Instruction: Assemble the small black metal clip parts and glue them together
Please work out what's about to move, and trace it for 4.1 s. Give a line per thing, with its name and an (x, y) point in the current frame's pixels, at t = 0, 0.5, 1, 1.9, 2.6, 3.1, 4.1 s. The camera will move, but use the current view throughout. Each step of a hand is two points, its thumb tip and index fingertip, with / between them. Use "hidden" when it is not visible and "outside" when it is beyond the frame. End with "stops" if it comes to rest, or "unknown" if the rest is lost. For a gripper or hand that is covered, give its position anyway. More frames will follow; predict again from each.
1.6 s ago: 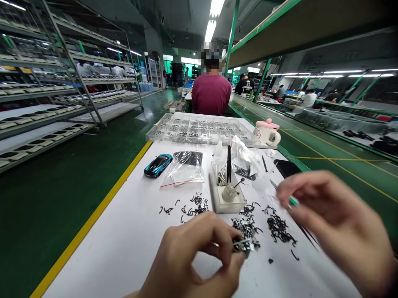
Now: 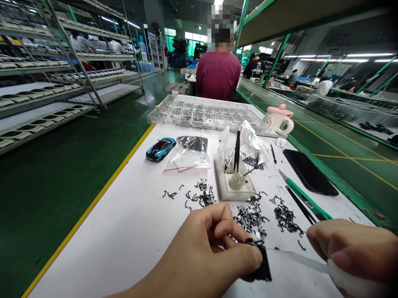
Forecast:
small black and silver assembly: (259, 261) (259, 261) (250, 249) (248, 248) (249, 249) (248, 249) (250, 232)
translucent glue bottle: hidden hidden (315, 184) (328, 186) (327, 186) (326, 186) (279, 172)
thin metal applicator rod: (251, 171) (251, 171) (251, 171) (280, 205) (280, 204) (280, 203) (249, 172)
left hand: (260, 257)/(223, 241) (261, 258)/(221, 241) (254, 240)/(217, 229) (252, 238)/(224, 230) (253, 241)/(221, 230) (252, 239)/(218, 225) (231, 239)/(217, 287)

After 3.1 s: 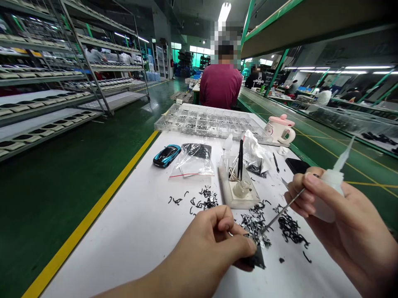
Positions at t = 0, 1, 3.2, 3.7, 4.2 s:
small black and silver assembly: (254, 254) (256, 237) (275, 259) stops
translucent glue bottle: (328, 195) (283, 180) (279, 186) stops
thin metal applicator rod: (284, 210) (253, 180) stops
left hand: (257, 244)/(224, 230) (238, 243)/(227, 287) (276, 279)/(268, 283) (266, 278)/outside (270, 273)/outside
right hand: (302, 178)/(309, 194) (274, 176)/(269, 172) (286, 260)/(275, 253) (283, 262)/(271, 258) (279, 272)/(269, 250)

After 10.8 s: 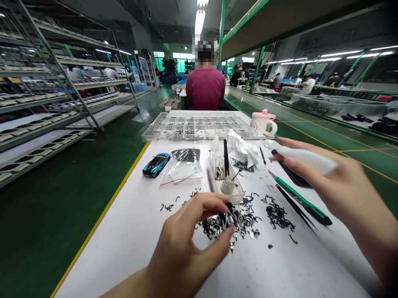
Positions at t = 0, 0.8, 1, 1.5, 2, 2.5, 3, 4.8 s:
small black and silver assembly: (231, 218) (221, 205) (222, 207) (224, 207) (220, 201) (232, 217) (227, 219) (254, 236)
small black clip part: hidden hidden hidden hidden (246, 219) (248, 231) (253, 239) hidden
left hand: (223, 229)/(230, 220) (221, 215)/(222, 207) (223, 217)/(222, 208) (225, 217)/(219, 204) (224, 209)/(218, 197) (224, 226)/(238, 216) (225, 229)/(230, 211) unknown

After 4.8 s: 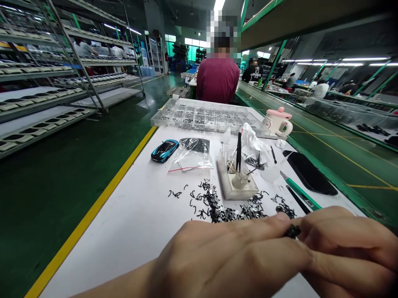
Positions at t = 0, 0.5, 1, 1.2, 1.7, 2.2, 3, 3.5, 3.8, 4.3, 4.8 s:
small black and silver assembly: (292, 232) (295, 236) (297, 240) (294, 234) (284, 238) (275, 241) (268, 222) (259, 212) (259, 213) (263, 220) (262, 225)

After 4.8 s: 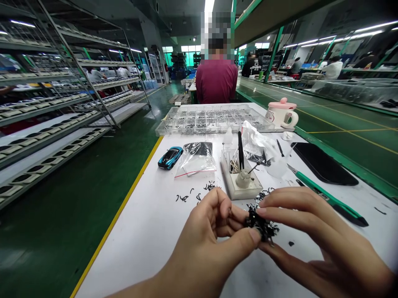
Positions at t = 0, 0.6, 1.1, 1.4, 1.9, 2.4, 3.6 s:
small black and silver assembly: (259, 223) (250, 217) (252, 216) (257, 220) (260, 231) (260, 229) (256, 223)
left hand: (263, 234)/(229, 223) (247, 228)/(225, 232) (251, 229)/(225, 237) (256, 233)/(223, 248) (259, 242)/(222, 280) (261, 235)/(224, 268) (255, 226)/(267, 214)
right hand: (268, 236)/(261, 221) (275, 229)/(263, 227) (274, 232)/(259, 226) (274, 230)/(278, 236) (277, 237)/(295, 242) (275, 238)/(294, 240) (267, 253)/(259, 213)

